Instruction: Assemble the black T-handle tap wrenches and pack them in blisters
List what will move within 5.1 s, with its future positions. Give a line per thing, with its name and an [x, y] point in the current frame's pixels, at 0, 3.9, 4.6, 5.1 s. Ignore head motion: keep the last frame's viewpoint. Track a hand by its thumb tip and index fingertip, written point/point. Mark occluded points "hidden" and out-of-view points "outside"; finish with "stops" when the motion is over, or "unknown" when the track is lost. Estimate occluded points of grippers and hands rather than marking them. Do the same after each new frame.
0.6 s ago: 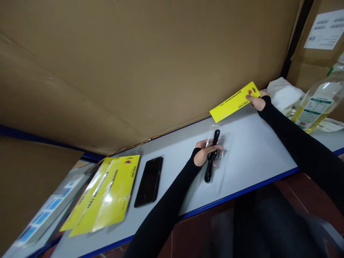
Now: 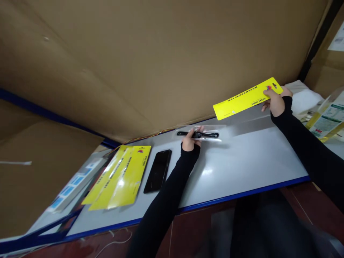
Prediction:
black two-handled tool: [198, 135] [183, 140] hidden hidden
clear plastic blister: [202, 135] [180, 139] [192, 129] [201, 122]
yellow backing card: hidden [220, 125] [207, 137] [211, 151]
left hand: [194, 129]/[195, 126] [184, 126]/[188, 130] [197, 126]/[196, 126] [205, 127]/[211, 130]

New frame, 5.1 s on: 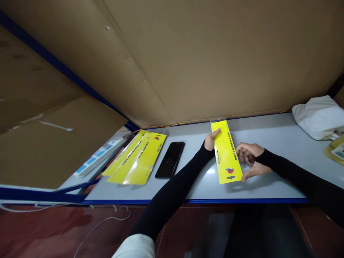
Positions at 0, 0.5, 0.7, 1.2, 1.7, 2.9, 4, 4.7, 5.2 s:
black two-handled tool: hidden hidden hidden hidden hidden hidden [198, 129] [225, 151] [234, 142]
clear plastic blister: [218, 122] [220, 120] [221, 119] hidden hidden hidden [205, 127] [223, 148] [197, 121]
yellow backing card: [226, 151] [224, 148] [224, 147] [224, 141] [225, 143] [229, 133] hidden [262, 120] [262, 120]
left hand: [221, 127]/[226, 131] [224, 128]/[228, 133] [226, 131]/[228, 134] [229, 136]/[227, 134] [229, 135]/[227, 134] [228, 134]/[223, 127] [198, 126]/[197, 124] [222, 135]/[218, 136] [193, 124]/[191, 122]
right hand: [240, 182]/[238, 155] [232, 170]/[234, 154] [231, 170]/[234, 154] [230, 167]/[236, 155] [232, 167]/[238, 156] [244, 136]/[256, 131] unknown

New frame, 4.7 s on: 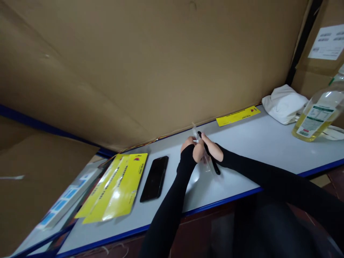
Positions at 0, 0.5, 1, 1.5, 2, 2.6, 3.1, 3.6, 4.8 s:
black two-handled tool: [209, 154] [217, 143] [218, 141] [211, 141] [213, 140] [215, 141] [214, 144] [213, 141] [213, 141]
clear plastic blister: [203, 152] [173, 132] [178, 133] stops
left hand: [203, 139]/[199, 141] [172, 135]/[170, 133] [188, 132]/[190, 135] [214, 142]/[215, 144] [218, 142]/[213, 148] [220, 146]/[217, 151] stops
right hand: [200, 132]/[196, 147] [209, 130]/[211, 136] [211, 134]/[211, 133] [208, 134]/[209, 139] [213, 143]/[213, 138] [214, 144]/[212, 141] [217, 143]/[215, 147] [214, 144]/[215, 143] [213, 143]/[214, 141]

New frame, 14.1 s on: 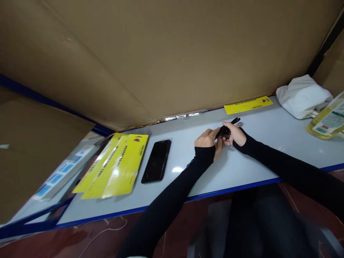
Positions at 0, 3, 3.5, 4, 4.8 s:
black two-handled tool: [224, 133] [205, 130] stops
yellow backing card: [125, 165] [239, 124] [248, 101] [244, 104] [244, 104]
black two-handled tool: hidden hidden [223, 149] [220, 124] [233, 126]
clear plastic blister: hidden hidden [218, 153] [216, 123] [237, 125]
right hand: [221, 121]/[223, 128] [243, 102]/[249, 105] [270, 82]/[271, 93] unknown

